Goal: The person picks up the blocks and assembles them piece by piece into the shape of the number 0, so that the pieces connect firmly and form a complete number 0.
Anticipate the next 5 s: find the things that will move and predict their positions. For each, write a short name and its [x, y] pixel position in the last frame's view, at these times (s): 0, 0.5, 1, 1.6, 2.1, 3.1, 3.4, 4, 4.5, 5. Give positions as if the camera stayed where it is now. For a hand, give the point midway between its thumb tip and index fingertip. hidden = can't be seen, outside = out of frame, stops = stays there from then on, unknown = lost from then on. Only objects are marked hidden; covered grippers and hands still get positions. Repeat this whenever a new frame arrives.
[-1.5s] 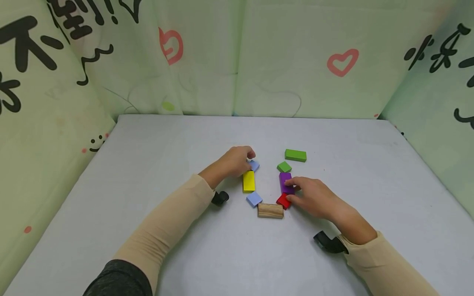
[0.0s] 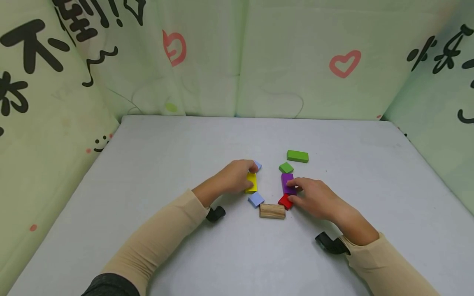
long green rectangular block: [298, 156] [298, 156] [298, 156] [298, 156] [298, 156] [298, 156] [295, 155] [295, 155] [287, 152] [278, 151]

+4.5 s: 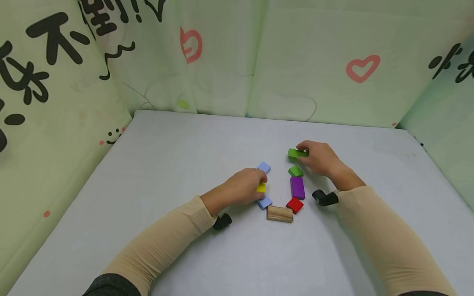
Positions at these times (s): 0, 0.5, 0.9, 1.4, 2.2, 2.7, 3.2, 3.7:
long green rectangular block: [298, 155] [289, 154] [284, 155] [279, 159] [277, 162] stops
right hand: [303, 153] [294, 152] [288, 154] [284, 157] [282, 160] [283, 161] [283, 159] [290, 156]

